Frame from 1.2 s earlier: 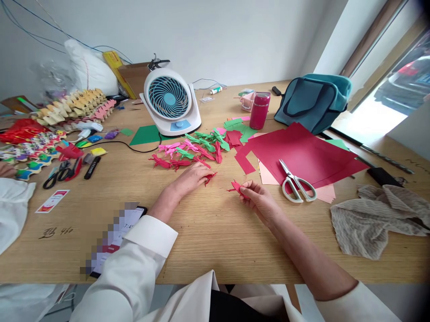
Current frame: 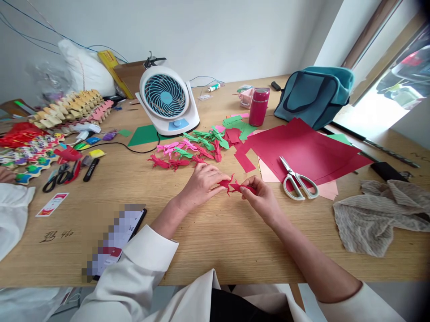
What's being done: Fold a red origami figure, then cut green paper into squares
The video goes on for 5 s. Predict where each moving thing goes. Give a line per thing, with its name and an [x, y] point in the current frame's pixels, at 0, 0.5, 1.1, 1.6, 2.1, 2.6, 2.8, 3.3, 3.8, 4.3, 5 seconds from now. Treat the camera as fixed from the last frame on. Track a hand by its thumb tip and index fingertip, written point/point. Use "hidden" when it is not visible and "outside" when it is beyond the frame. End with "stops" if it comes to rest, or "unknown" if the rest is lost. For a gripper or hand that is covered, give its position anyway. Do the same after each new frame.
red origami figure body: [237, 187] [243, 190] [243, 191] [243, 189] [243, 190] [242, 190] [240, 188] [239, 188] [237, 190] [236, 195] [234, 196]
small folded red paper piece: [226, 183] [229, 186] [231, 187] [233, 189] [235, 189] [235, 191] [232, 187] [230, 188] [229, 190] [229, 195] [228, 196]
left hand: [226, 187]/[230, 181] [229, 187]/[231, 184] [229, 188]/[230, 186] [232, 189]/[233, 186] [232, 189]/[234, 186] [233, 190]/[234, 188] [233, 190]/[237, 184] [229, 188]/[235, 186] [228, 194]/[236, 187] [227, 197]/[228, 193] [227, 198]/[227, 196]
right hand: [238, 186]/[243, 188] [237, 188]/[241, 189] [240, 192]/[239, 194] [239, 186]/[242, 188] [240, 186]/[241, 188] [238, 186]/[242, 189] [239, 185]/[242, 189] [240, 183]/[242, 187] [238, 185]/[240, 189] [235, 190]/[238, 191] [235, 195]/[235, 197]

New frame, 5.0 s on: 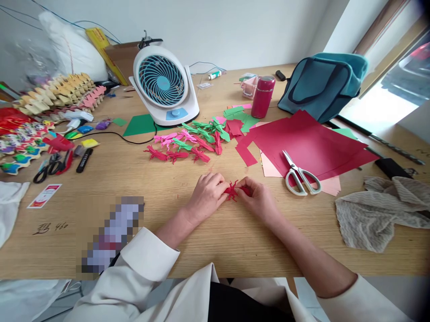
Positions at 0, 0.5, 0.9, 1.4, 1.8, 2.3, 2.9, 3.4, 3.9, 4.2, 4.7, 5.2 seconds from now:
left hand: [227, 192]/[227, 190] [228, 193]/[228, 189] [227, 193]/[234, 190] [227, 191]/[233, 189] [227, 191]/[233, 188] [227, 189]/[234, 185] [225, 189]/[232, 185] [226, 191]/[234, 187] [211, 177]/[218, 176] [216, 180]/[222, 179] [225, 192]/[230, 187] [221, 187]/[226, 182]
right hand: [235, 190]/[236, 192] [236, 194]/[231, 189] [236, 194]/[234, 190] [235, 192]/[232, 189] [235, 191]/[233, 188] [235, 189]/[234, 186] [233, 193]/[231, 185] [237, 189]/[237, 180] [237, 193]/[236, 188] [235, 193]/[234, 187] [253, 176]/[250, 178] [235, 196]/[232, 189]

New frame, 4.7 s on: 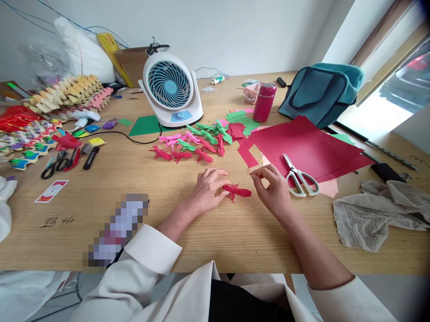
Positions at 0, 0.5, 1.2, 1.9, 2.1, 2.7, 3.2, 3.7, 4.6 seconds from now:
red origami figure body: [239, 191] [238, 192] [240, 182] [231, 159] [233, 160] [227, 159] stops
left hand: [227, 191]/[232, 187] [224, 186]/[229, 182] [209, 172]/[214, 169] [202, 170]/[206, 167] [200, 170]/[203, 166] [198, 169]/[202, 165] [201, 169]/[204, 165] [218, 164]/[220, 159] [219, 163]/[220, 160]
right hand: [255, 176]/[251, 178] [236, 195]/[234, 189] [238, 185]/[237, 179] [231, 161]/[231, 155] [232, 162]/[231, 155] [228, 161]/[226, 152] [230, 162]/[227, 155] [229, 162]/[224, 158] [229, 164]/[224, 160]

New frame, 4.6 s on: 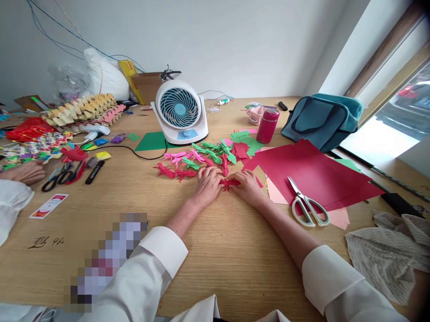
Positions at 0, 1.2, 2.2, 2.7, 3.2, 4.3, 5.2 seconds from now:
L-shaped red paper scrap: [250, 164] [250, 164] [250, 164] [250, 164] [250, 164] [241, 159] [243, 160]
left hand: [223, 184]/[225, 181] [209, 182]/[214, 179] [234, 219]/[240, 220] [237, 222]/[240, 225] [238, 223]/[240, 226] [238, 224]/[241, 227] [240, 228]/[242, 230]
right hand: [233, 185]/[228, 181] [235, 180]/[233, 177] [257, 174]/[251, 174] [264, 186]/[258, 185] [251, 194]/[249, 188] [242, 171]/[244, 164] [249, 176]/[246, 175]

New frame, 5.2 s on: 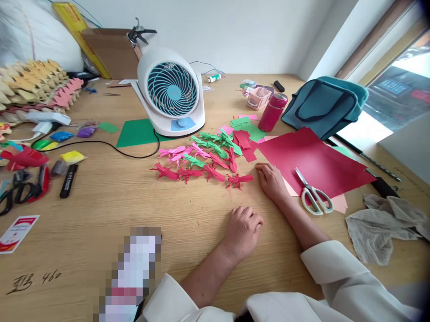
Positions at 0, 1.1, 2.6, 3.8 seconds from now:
white-handled scissors: [311, 192] [308, 189] [324, 204] [324, 204]
large red paper sheet: [313, 163] [313, 163] [303, 162] [368, 141]
right hand: [260, 171]/[255, 169] [312, 196]/[315, 195] [348, 172]/[346, 167] outside

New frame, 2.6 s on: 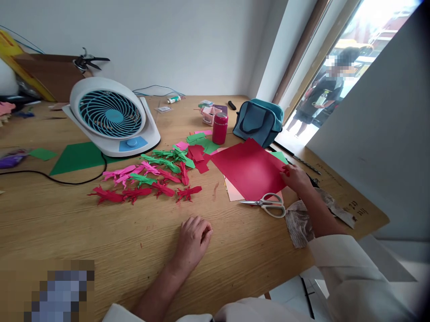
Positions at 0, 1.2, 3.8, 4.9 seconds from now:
white-handled scissors: [265, 204] [265, 204] [260, 184] [266, 185]
large red paper sheet: [252, 169] [281, 149] hidden hidden
right hand: [281, 173]/[281, 169] [321, 154]/[316, 149] [261, 188]/[259, 182] [230, 205]/[229, 192]

